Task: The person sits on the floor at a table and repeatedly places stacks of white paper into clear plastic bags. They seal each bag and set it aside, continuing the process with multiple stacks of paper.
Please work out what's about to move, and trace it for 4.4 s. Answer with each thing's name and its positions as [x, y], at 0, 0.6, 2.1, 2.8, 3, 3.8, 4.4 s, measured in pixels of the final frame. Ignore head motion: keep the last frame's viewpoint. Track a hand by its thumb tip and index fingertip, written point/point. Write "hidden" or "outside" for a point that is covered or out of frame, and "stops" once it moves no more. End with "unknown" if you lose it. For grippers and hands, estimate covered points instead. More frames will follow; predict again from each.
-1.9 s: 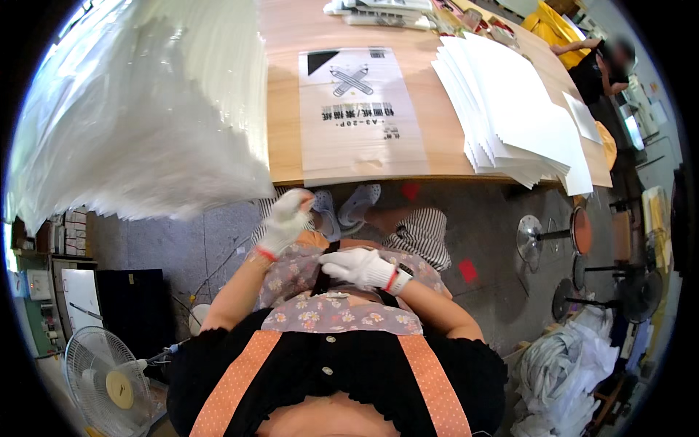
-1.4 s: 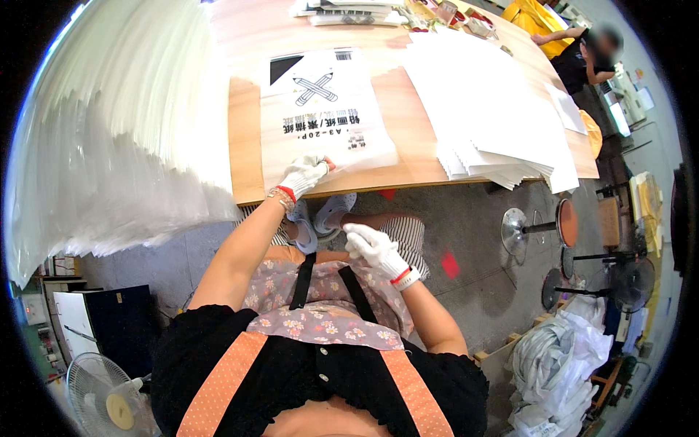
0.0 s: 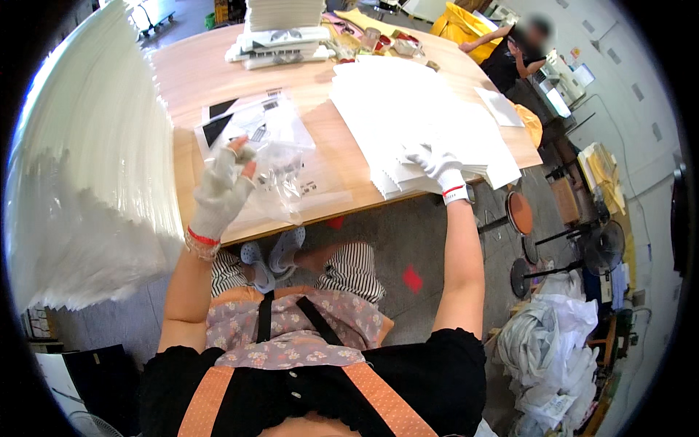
clear printed plastic bag: [265, 153] [256, 156] [277, 169] [277, 266] [270, 215] [65, 122] hidden
stack of white paper: [413, 115] [388, 168] [287, 213] [276, 263] [269, 213] [53, 113] hidden
left hand: [251, 167]/[243, 137] [346, 192]/[348, 188] [319, 234]/[324, 219] [248, 351]/[249, 336] [226, 302]/[228, 296] unknown
right hand: [405, 159]/[426, 130] [384, 218]/[384, 188] [341, 200]/[357, 191] [348, 349]/[347, 327] [348, 277]/[352, 281] [175, 18]/[148, 31] [323, 161]/[306, 162]

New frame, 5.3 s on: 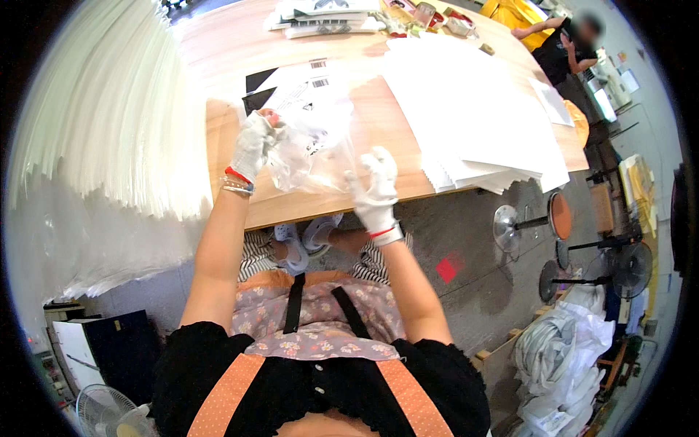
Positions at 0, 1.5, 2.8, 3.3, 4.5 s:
clear printed plastic bag: [306, 137] [300, 139] [316, 132] [318, 245] [27, 162]
stack of white paper: [481, 109] [427, 190] [320, 214] [318, 250] hidden
left hand: [274, 116]/[279, 112] [372, 223]/[378, 201] [270, 167]/[271, 155] [266, 319]/[269, 304] unknown
right hand: [353, 174]/[361, 163] [489, 215]/[468, 210] [376, 174]/[389, 161] [375, 326]/[383, 295] unknown

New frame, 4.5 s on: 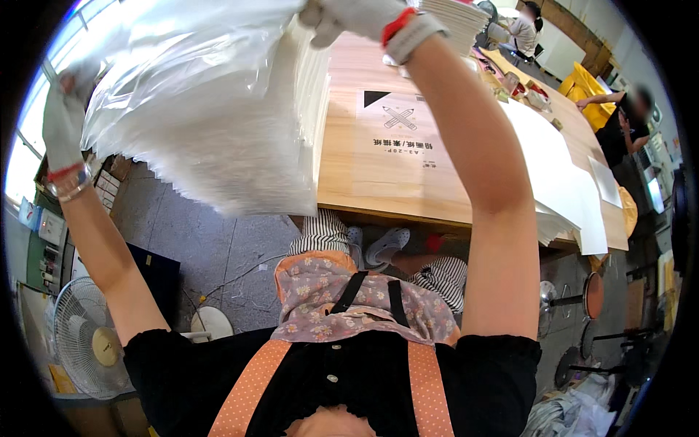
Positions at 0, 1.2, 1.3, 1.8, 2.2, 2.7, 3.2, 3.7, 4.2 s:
clear printed plastic bag: [402, 140] [410, 143] [410, 142] [415, 144] [413, 146] [413, 146] [411, 149] [420, 144] [408, 183]
stack of white paper: [541, 158] [541, 158] [541, 158] [541, 158] [552, 165] [502, 210] [505, 194] [423, 192] [395, 233]
left hand: [73, 87]/[82, 77] [391, 133]/[392, 135] [395, 134]/[395, 134] [413, 144]/[413, 121] [427, 170]/[429, 151] [454, 224]/[460, 215] [419, 134]/[412, 109] [439, 203]/[445, 186] [344, 219]/[345, 208]
right hand: outside/[284, 2] [439, 186]/[444, 179] [442, 183]/[449, 175] [472, 194]/[480, 179] [541, 170]/[550, 170] [537, 254]/[528, 244] [477, 257]/[483, 248] [469, 209]/[483, 201] [441, 245]/[444, 235]

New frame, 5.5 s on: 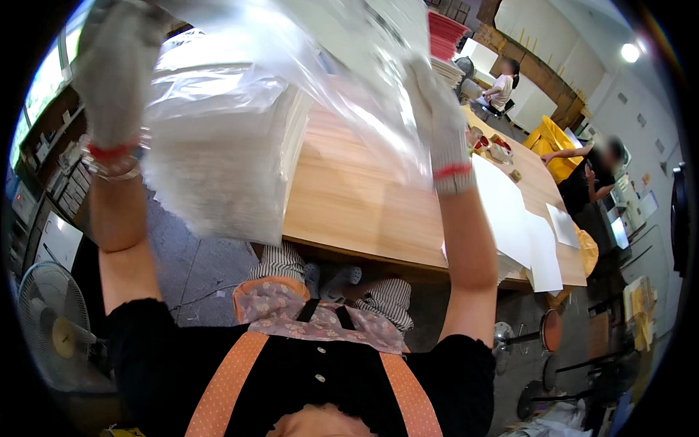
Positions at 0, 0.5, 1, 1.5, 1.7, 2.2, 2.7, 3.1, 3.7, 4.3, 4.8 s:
clear printed plastic bag: [295, 55] [226, 57] hidden hidden hidden hidden hidden hidden hidden hidden hidden
stack of white paper: [317, 33] [239, 47] hidden hidden hidden hidden hidden hidden hidden hidden hidden
bundle of printed plastic bags: [413, 113] [413, 113] [413, 113] [413, 113] [413, 113] [413, 124] [413, 148] [398, 180] [382, 279] [381, 265] [384, 230]
left hand: [129, 24]/[133, 4] [165, 224]/[167, 218] [329, 233]/[327, 220] [334, 238]/[334, 221] [335, 240]/[334, 225] [335, 235]/[336, 223] [332, 240]/[333, 226] [332, 239]/[330, 226] [366, 280]/[360, 273] [362, 327]/[364, 320] [156, 310]/[144, 315]
right hand: [408, 82]/[412, 61] [340, 125]/[320, 118] [390, 204]/[399, 195] [396, 139]/[404, 122] [386, 113]/[386, 98] [398, 118]/[407, 112] [398, 145]/[424, 150] [395, 184]/[415, 182] [390, 294]/[376, 285] [386, 286]/[370, 281] [377, 241]/[397, 222]

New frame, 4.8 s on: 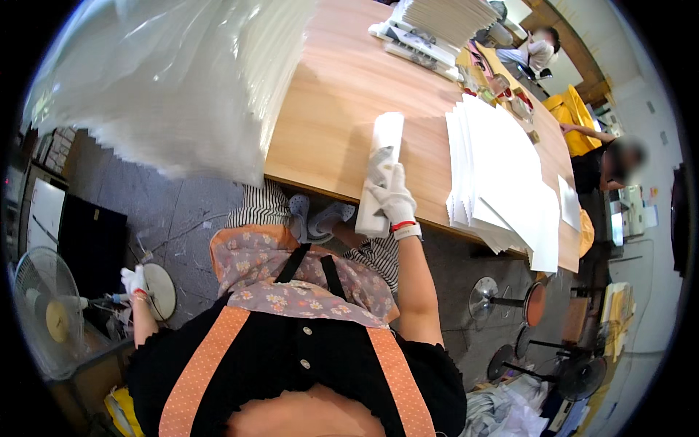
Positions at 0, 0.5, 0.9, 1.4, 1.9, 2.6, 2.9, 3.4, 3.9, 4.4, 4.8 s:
bundle of printed plastic bags: [380, 173] [356, 168] [357, 171] [334, 166] [338, 166] [341, 166] [339, 166] [342, 166] [337, 163] [382, 123] [412, 85]
left hand: [137, 264]/[126, 272] [327, 206]/[331, 196] [358, 184]/[345, 177] [284, 166]/[278, 157] [339, 189]/[329, 181] [337, 168]/[325, 167] [335, 167]/[318, 159] [327, 162]/[316, 155] [321, 154]/[309, 153] [437, 78]/[433, 67] [462, 18]/[458, 15]
right hand: [371, 185]/[396, 165] [355, 191]/[372, 177] [355, 198]/[356, 187] [356, 184]/[358, 176] [341, 186]/[347, 187] [321, 189]/[338, 182] [323, 195]/[336, 185] [307, 204]/[322, 181] [298, 207]/[297, 187] [400, 196]/[407, 189] [396, 199]/[403, 192]

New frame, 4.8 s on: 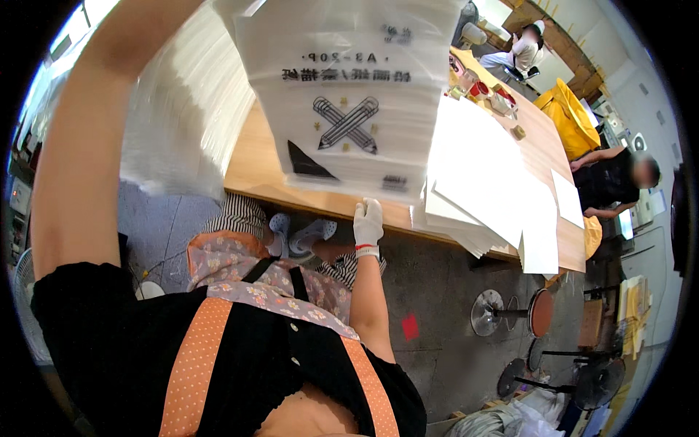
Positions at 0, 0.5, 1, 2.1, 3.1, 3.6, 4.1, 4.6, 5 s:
bundle of printed plastic bags: [349, 87] [331, 69] [359, 23] [324, 140] stops
left hand: [359, 6]/[363, 6] outside outside [317, 202]/[322, 190] [316, 201]/[318, 183] [316, 195]/[313, 180] [313, 180]/[310, 178] [315, 136]/[319, 137] [303, 142]/[307, 121]
right hand: [360, 207]/[367, 200] [359, 207]/[366, 201] [362, 211]/[367, 206] [392, 196]/[400, 192] [326, 89]/[335, 80] [332, 157]/[343, 143] [324, 216]/[320, 215] [314, 167]/[315, 163] [353, 190]/[352, 175]

